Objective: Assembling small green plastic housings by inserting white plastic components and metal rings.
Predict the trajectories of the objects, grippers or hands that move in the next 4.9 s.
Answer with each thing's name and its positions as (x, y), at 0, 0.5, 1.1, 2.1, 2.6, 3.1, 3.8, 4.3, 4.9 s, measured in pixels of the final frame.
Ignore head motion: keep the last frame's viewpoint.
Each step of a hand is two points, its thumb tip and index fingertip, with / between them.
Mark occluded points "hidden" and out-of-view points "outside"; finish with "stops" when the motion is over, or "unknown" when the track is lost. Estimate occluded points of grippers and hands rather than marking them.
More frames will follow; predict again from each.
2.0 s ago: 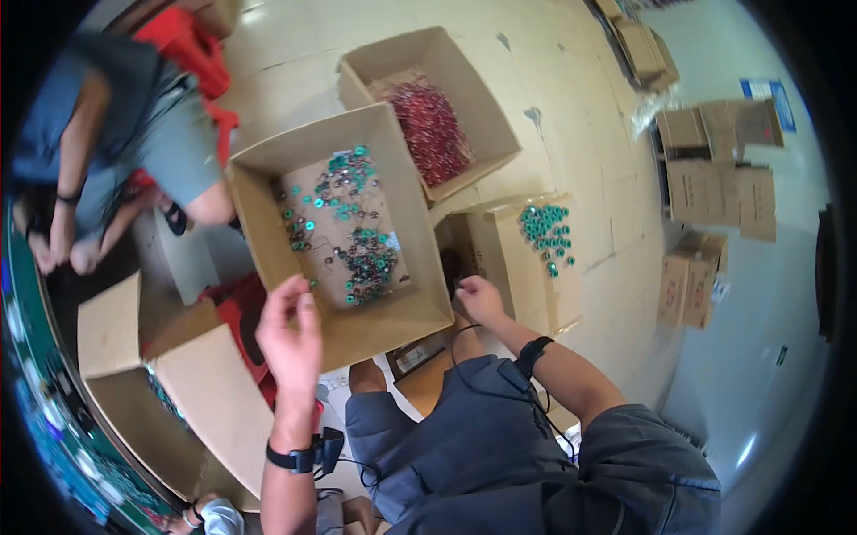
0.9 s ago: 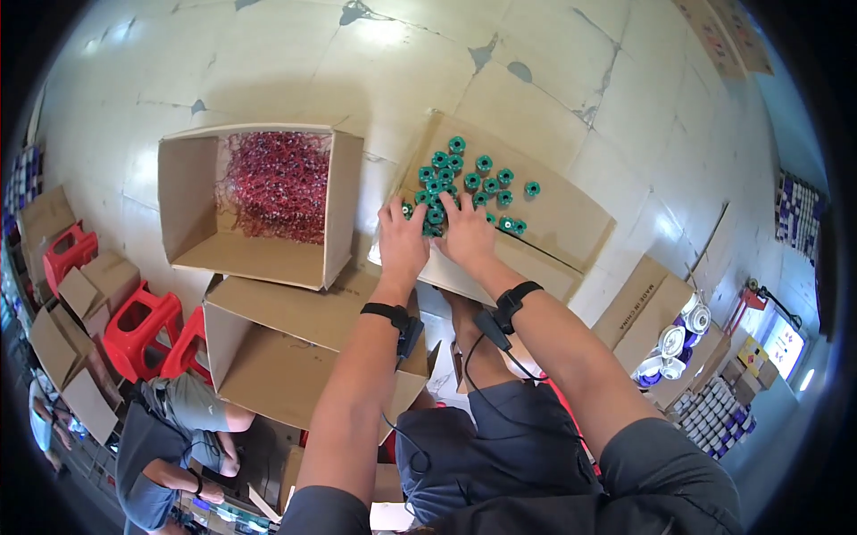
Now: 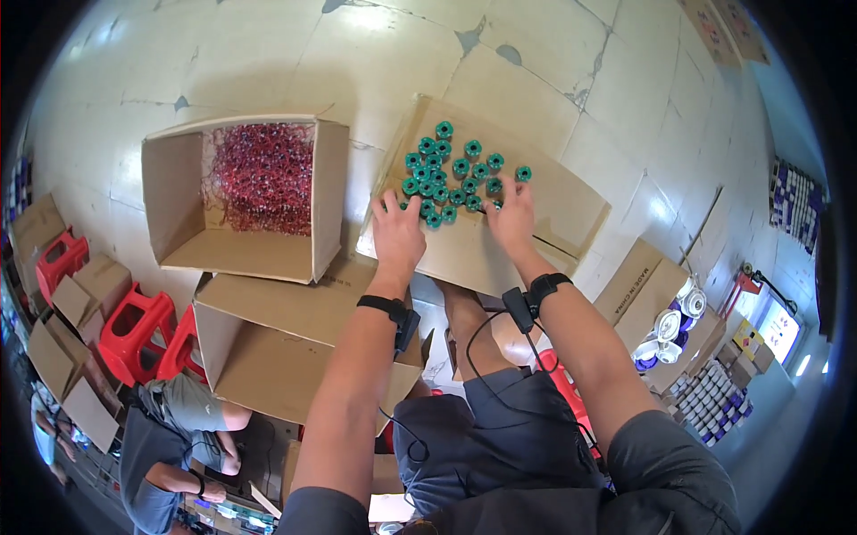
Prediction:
bunch of green ring components: (411, 206) (411, 208) (410, 212) (408, 214) (408, 215) (401, 235) (319, 393) outside (299, 470)
bunch of green ring components: (495, 195) (501, 201) (494, 194) (485, 195) (489, 197) (516, 214) (435, 283) (350, 406) (353, 437)
left hand: (411, 229)/(415, 202) (412, 233)/(412, 208) (411, 234)/(412, 213) (411, 234)/(410, 213) (411, 233)/(413, 213) (416, 243)/(400, 224) (325, 392)/(311, 386) outside (302, 466)/(295, 467)
right hand: (489, 205)/(502, 177) (515, 205)/(513, 166) (487, 206)/(489, 185) (475, 203)/(486, 183) (479, 206)/(485, 187) (504, 223)/(510, 202) (432, 298)/(428, 277) (351, 409)/(339, 398) (350, 438)/(339, 428)

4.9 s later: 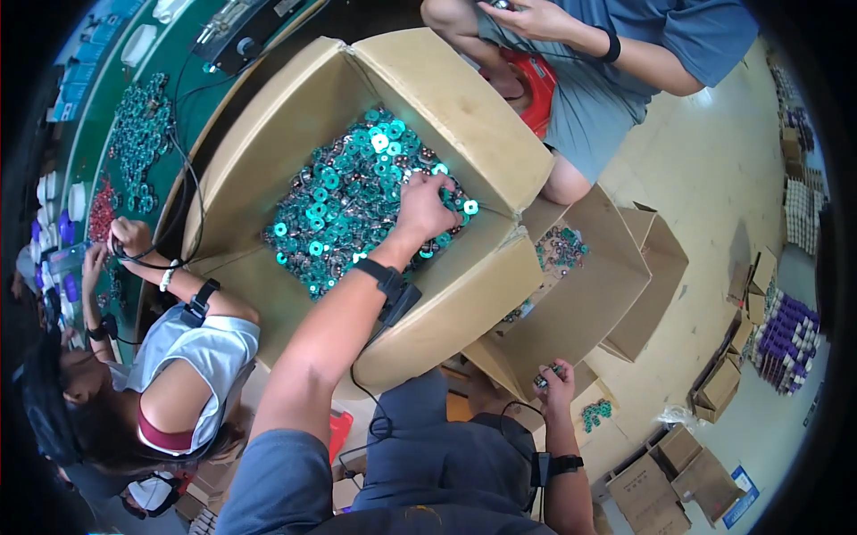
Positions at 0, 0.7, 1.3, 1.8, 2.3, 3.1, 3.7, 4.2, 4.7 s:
bunch of green ring components: (431, 185) (459, 196) hidden hidden hidden hidden hidden hidden hidden
bunch of green ring components: (548, 376) (537, 379) (511, 336) (313, 292) (306, 263) hidden hidden hidden hidden
left hand: (457, 215)/(446, 186) (457, 226)/(473, 214) (416, 335)/(395, 305) (390, 354)/(351, 348) (389, 359)/(350, 351) (547, 386)/(561, 368) (577, 412)/(590, 402) stops
right hand: (543, 369)/(555, 362) (533, 374)/(545, 365) (509, 352)/(509, 316) (318, 311)/(305, 291) (311, 286)/(303, 273) (572, 400)/(573, 398) (578, 424)/(593, 413) (575, 419)/(591, 410) (575, 418)/(586, 409)

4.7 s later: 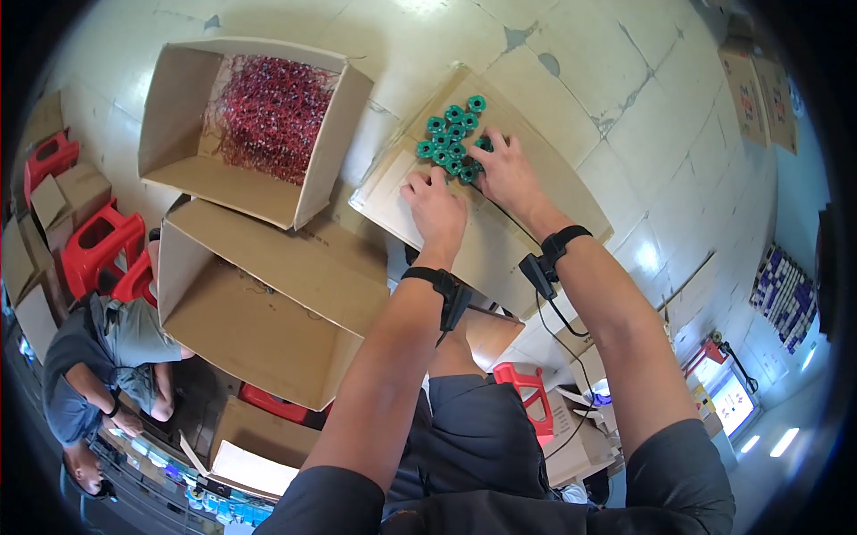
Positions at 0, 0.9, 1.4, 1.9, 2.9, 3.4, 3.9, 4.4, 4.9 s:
bunch of green ring components: (437, 177) (350, 321) (261, 503) (275, 454) hidden hidden hidden hidden hidden
bunch of green ring components: (475, 159) (469, 233) (310, 418) (298, 446) (241, 505) (308, 462) (325, 440) (321, 435) hidden
left hand: (453, 197)/(440, 177) (367, 314)/(345, 306) (266, 498)/(259, 497) (275, 446)/(277, 450) (291, 491)/(300, 485) (302, 476)/(309, 481) stops
right hand: (490, 176)/(470, 152) (473, 241)/(463, 221) (321, 419)/(304, 411) (312, 447)/(295, 440) (246, 506)/(242, 507) (307, 461)/(316, 460) (325, 441)/(330, 434) (320, 435)/(326, 429) (239, 490)/(238, 491)

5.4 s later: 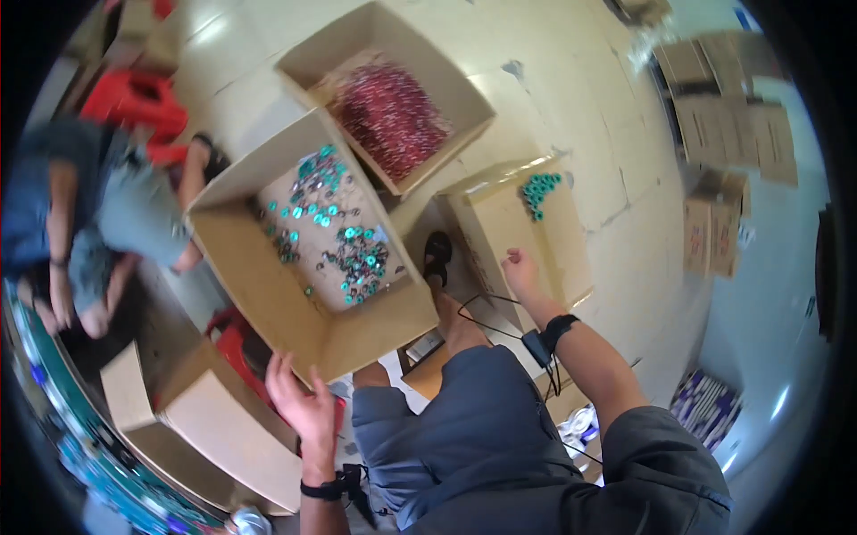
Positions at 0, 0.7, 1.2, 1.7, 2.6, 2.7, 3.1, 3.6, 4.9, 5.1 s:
bunch of green ring components: hidden (526, 190) (521, 195) (526, 188) (526, 183) (527, 184) (524, 185) (518, 188) (503, 204) (483, 219)
bunch of green ring components: hidden (521, 205) (525, 214) (543, 209) (539, 188) (539, 189) (536, 191) (535, 190) (552, 226) (551, 229)
left hand: (312, 371)/(290, 355) (515, 202)/(524, 185) (524, 208)/(527, 191) (518, 204)/(526, 186) (523, 198)/(530, 180) (523, 199)/(530, 182) (519, 198)/(528, 183) (513, 200)/(521, 186) (511, 202)/(498, 191) (491, 213)/(478, 206)
right hand: (503, 260)/(507, 251) (511, 210)/(530, 200) (519, 219)/(530, 207) (532, 211)/(549, 204) (533, 202)/(540, 179) (532, 202)/(538, 180) (530, 204)/(534, 183) (527, 204)/(541, 173) (559, 215)/(561, 215) (560, 218)/(559, 217)

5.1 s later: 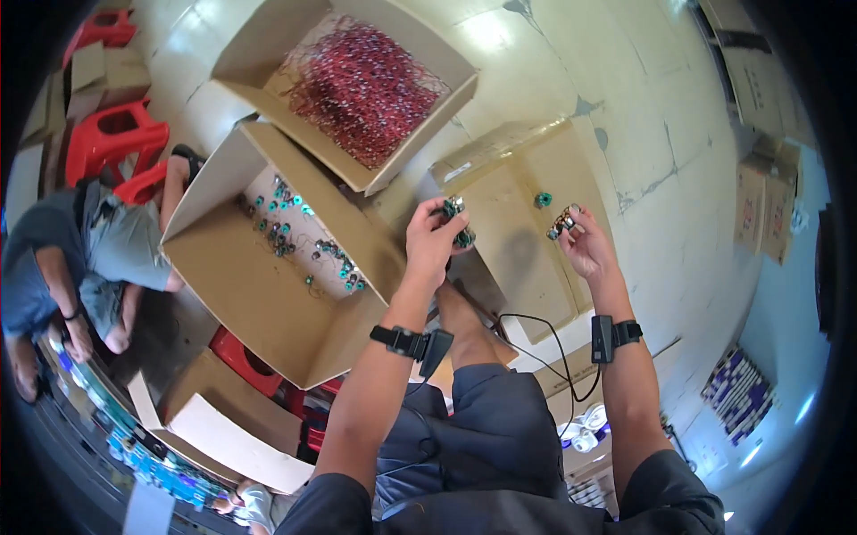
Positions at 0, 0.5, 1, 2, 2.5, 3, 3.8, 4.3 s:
bunch of green ring components: (455, 223) (289, 379) (217, 479) (210, 404) (209, 401) hidden hidden hidden
bunch of green ring components: (562, 223) (379, 285) (203, 416) (206, 414) (198, 426) (174, 451) (196, 390) hidden
left hand: (466, 215)/(452, 203) (286, 378)/(277, 361) (211, 481)/(212, 474) (210, 397)/(205, 396) (211, 397)/(205, 395) (203, 444)/(205, 437) (232, 445)/(221, 442) (237, 446)/(226, 442)
right hand: (574, 210)/(576, 206) (380, 268)/(380, 257) (189, 412)/(189, 405) (191, 413)/(194, 401) (183, 426)/(186, 414) (165, 452)/(161, 441) (204, 391)/(197, 391) (200, 407)/(189, 401)

